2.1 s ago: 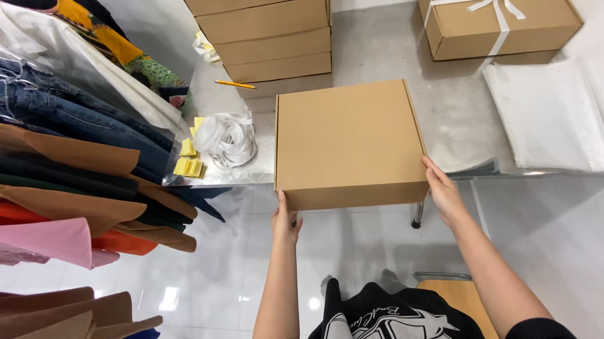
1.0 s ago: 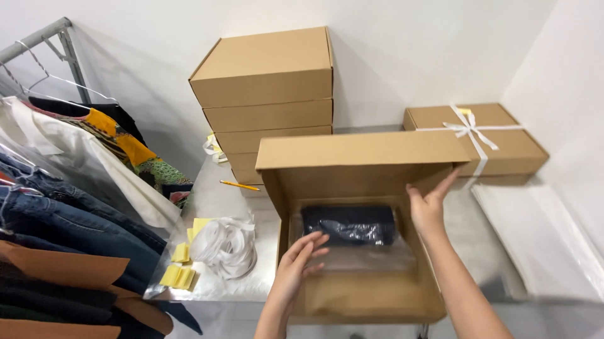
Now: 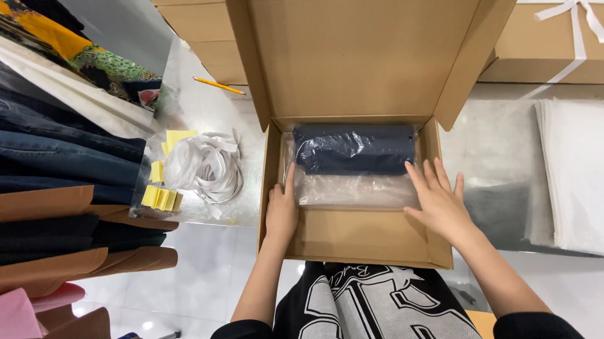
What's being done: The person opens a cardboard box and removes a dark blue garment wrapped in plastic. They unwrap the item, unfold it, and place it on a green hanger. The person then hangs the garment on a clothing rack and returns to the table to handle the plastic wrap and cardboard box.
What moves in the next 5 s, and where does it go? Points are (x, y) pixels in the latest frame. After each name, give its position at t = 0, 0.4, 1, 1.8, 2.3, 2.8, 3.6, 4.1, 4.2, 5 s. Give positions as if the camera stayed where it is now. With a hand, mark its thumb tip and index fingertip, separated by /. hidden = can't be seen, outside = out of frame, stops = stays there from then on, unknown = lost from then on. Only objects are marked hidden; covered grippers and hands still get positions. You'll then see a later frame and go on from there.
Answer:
clear plastic bag: (351, 168) (353, 157) (361, 156) (355, 253) (353, 258) (352, 264) (356, 267) (357, 265) (356, 262) (361, 275)
left hand: (289, 205)/(288, 166) (294, 177)/(264, 141) (273, 146)/(273, 136) (273, 305)/(269, 280) (277, 335)/(279, 334) outside outside outside outside/(281, 338) outside/(354, 330)
right hand: (407, 212)/(406, 165) (420, 194)/(419, 151) (473, 156)/(491, 151) outside/(445, 332) (409, 336)/(410, 336) outside/(291, 338) outside outside/(320, 332) (346, 334)/(345, 328) outside

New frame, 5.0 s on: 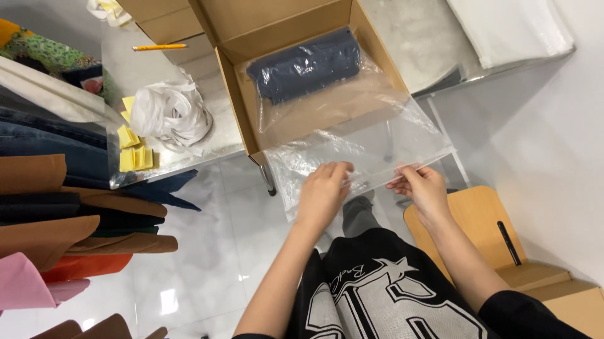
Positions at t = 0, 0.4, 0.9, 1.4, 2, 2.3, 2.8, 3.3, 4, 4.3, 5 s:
clear plastic bag: (340, 127) (340, 103) (358, 86) (354, 99) (353, 106) (365, 87) (378, 35) (373, 55) (304, 62) (285, 76) (277, 68)
navy shorts with white stripes: (305, 66) (305, 66) (332, 52) (316, 77) (316, 80) (284, 50) (307, 35) (301, 67) (333, 75) (367, 67) (415, 13)
left hand: (346, 190)/(350, 170) (320, 118)/(312, 118) (307, 34)/(299, 36) outside/(246, 8) (229, 19)/(233, 27) (220, 33)/(225, 33) (262, 12)/(254, 20) (243, 38)/(249, 48) (178, 77)/(182, 85) (174, 99)/(182, 109) (171, 113)/(177, 120)
right hand: (397, 167)/(400, 172) (362, 133)/(370, 158) (295, 86)/(290, 65) (307, 91)/(280, 46) (291, 70)/(267, 54) (286, 45)/(271, 7) outside outside/(284, 3) (300, 28)/(305, 15) (332, 15)/outside outside

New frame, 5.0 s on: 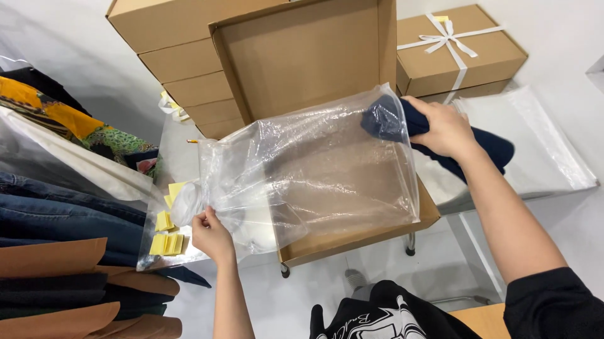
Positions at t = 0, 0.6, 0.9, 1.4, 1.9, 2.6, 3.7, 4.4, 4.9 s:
clear plastic bag: (307, 174) (307, 196) stops
navy shorts with white stripes: (434, 134) (486, 222) (460, 270) outside outside outside outside outside outside
left hand: (207, 208)/(211, 215) (246, 230)/(213, 224) (396, 304)/(395, 289) outside outside outside outside outside outside
right hand: (408, 141)/(404, 99) (466, 210)/(490, 166) (441, 254)/(465, 220) outside outside outside outside outside outside

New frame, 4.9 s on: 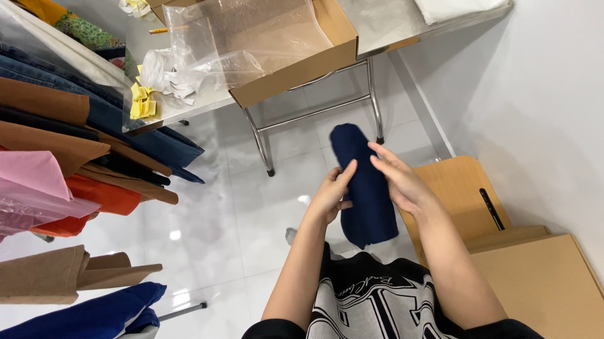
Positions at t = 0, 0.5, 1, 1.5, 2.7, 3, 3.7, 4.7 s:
navy shorts with white stripes: (363, 186) (374, 183) (367, 184) (293, 190) outside outside outside (73, 250)
green plastic hanger: hidden hidden hidden hidden outside outside outside (40, 132)
left hand: (361, 153)/(347, 168) (360, 184)/(362, 171) (340, 176)/(352, 168) (269, 196)/(273, 180) outside outside outside (24, 244)/(25, 230)
right hand: (375, 157)/(374, 144) (385, 148)/(378, 137) (374, 150)/(366, 142) (295, 149)/(277, 158) outside outside outside (85, 97)/(99, 102)

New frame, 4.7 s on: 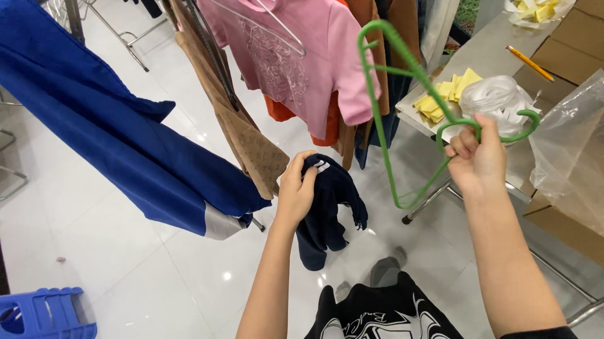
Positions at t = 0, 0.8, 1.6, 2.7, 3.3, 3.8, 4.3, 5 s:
navy shorts with white stripes: (326, 207) (326, 202) (358, 193) (363, 190) (388, 190) (412, 192) (394, 157) (317, 82)
green plastic hanger: (425, 118) (391, 126) (395, 140) (355, 148) (372, 141) (377, 115) (348, 53) outside
left hand: (311, 168)/(318, 156) (308, 169)/(319, 157) (279, 169)/(277, 160) (256, 174)/(250, 165) (311, 159)/(297, 150) (329, 125)/(294, 107) (292, 36)/(264, 50) (253, 34)/(220, 42)
right hand: (475, 115)/(480, 131) (410, 139)/(409, 151) (441, 123)/(453, 137) (350, 116)/(358, 134) (418, 140)/(407, 122) (471, 185)/(467, 152) (438, 136)/(415, 113) (323, 36)/(299, 4)

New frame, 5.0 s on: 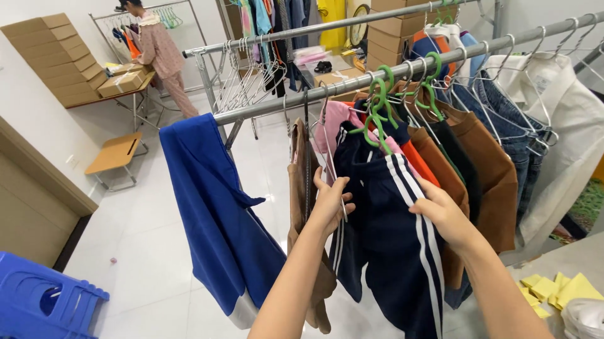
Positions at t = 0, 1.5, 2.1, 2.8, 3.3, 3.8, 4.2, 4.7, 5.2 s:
navy shorts with white stripes: (392, 221) outside stops
green plastic hanger: (377, 122) (360, 128) hidden hidden hidden hidden hidden hidden hidden
left hand: (348, 178)/(320, 170) outside outside outside outside outside outside outside outside
right hand: (409, 207)/(395, 172) outside outside outside unknown

